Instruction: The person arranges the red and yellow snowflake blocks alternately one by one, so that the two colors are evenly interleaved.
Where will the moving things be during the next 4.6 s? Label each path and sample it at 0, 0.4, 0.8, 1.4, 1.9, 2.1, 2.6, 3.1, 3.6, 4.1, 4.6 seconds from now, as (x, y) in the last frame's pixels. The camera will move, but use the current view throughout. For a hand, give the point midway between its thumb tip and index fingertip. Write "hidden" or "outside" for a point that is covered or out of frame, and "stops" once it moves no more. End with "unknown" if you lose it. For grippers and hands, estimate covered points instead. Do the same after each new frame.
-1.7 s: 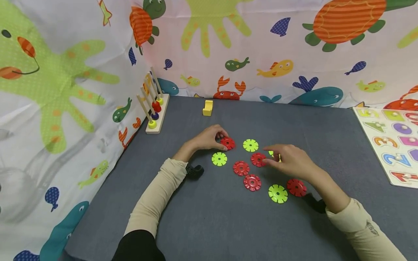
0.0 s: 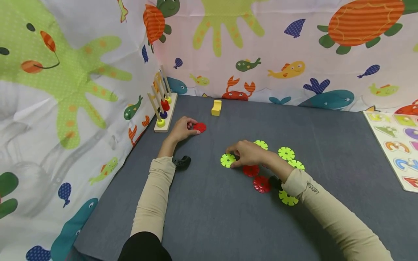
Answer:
yellow snowflake block: (228, 160) (221, 132) (215, 130) stops
red snowflake block: (251, 170) (251, 170) (251, 170) (251, 170) (251, 170) (251, 170) (247, 171) (248, 168) (234, 132) (231, 133) (227, 132)
left hand: (201, 128) (200, 129) (200, 129) (205, 128) (219, 130) stops
right hand: (229, 160) (223, 133) (217, 129) (228, 125) (255, 164) (253, 166) (248, 170) (249, 168) (235, 133) (231, 134) (230, 129)

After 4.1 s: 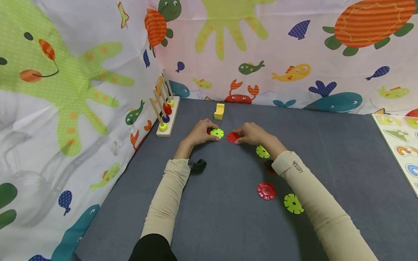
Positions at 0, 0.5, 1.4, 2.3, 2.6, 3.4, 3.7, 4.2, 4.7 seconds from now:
yellow snowflake block: (263, 152) (263, 152) (264, 151) (248, 136) (246, 136) (250, 137) stops
left hand: (221, 134) (221, 134) (232, 135) (232, 135) (232, 135) (237, 135) (251, 136) stops
right hand: (234, 138) (233, 133) (263, 151) (247, 136) (246, 135) (268, 159) (268, 188) (268, 193) (269, 188)

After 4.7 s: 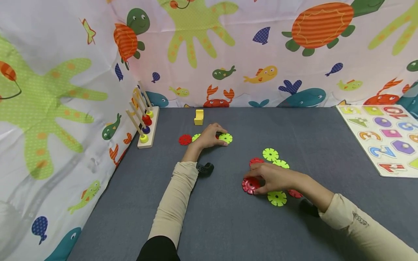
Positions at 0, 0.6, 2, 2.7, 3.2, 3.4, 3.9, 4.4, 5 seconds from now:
red snowflake block: (251, 185) (244, 138) (240, 137) stops
yellow snowflake block: (270, 154) (270, 154) (272, 153) (268, 146) (254, 138) (253, 138) (259, 138) stops
left hand: (229, 139) (229, 139) (242, 139) (241, 139) (241, 139) (241, 139) (248, 138) (255, 139) (255, 139)
right hand: (250, 184) (243, 138) (269, 154) (265, 147) (252, 139) (252, 138) (261, 157) (258, 164) (260, 163)

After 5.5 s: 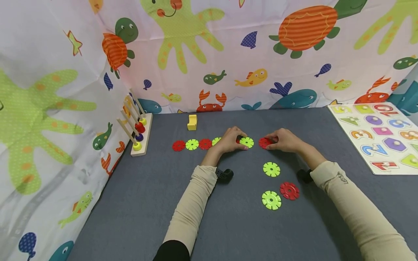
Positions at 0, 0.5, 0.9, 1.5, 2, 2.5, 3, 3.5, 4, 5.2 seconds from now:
yellow snowflake block: (272, 169) (272, 169) (272, 169) (271, 169) (271, 168) (276, 156) (276, 143) stops
yellow snowflake block: (272, 200) (272, 200) (272, 200) (272, 200) (272, 200) (272, 200) (272, 200) (272, 200) (272, 199) (269, 180)
left hand: (248, 142) (249, 142) (251, 142) (262, 142) (262, 142) (262, 142) (262, 142) (262, 142) (277, 143) (279, 144)
right hand: (266, 143) (262, 141) (270, 156) (270, 168) (271, 168) (276, 156) (277, 143) (277, 143) (273, 200) (280, 188)

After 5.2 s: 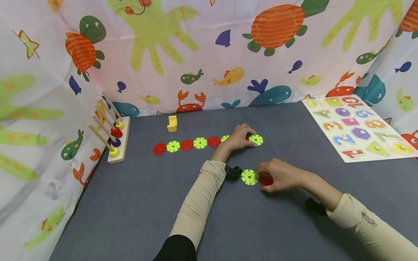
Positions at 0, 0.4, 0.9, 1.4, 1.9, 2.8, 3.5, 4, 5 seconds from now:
yellow snowflake block: (250, 177) (250, 177) (259, 161) (270, 140) (271, 140) (270, 139) (286, 137) (286, 137) hidden
red snowflake block: (268, 182) (270, 185) (270, 185) (270, 185) (270, 185) (270, 185) (270, 185) (271, 185) (270, 139)
right hand: (260, 183) (250, 177) (261, 162) (270, 140) (271, 139) (270, 147) (278, 155) (270, 184) (270, 140)

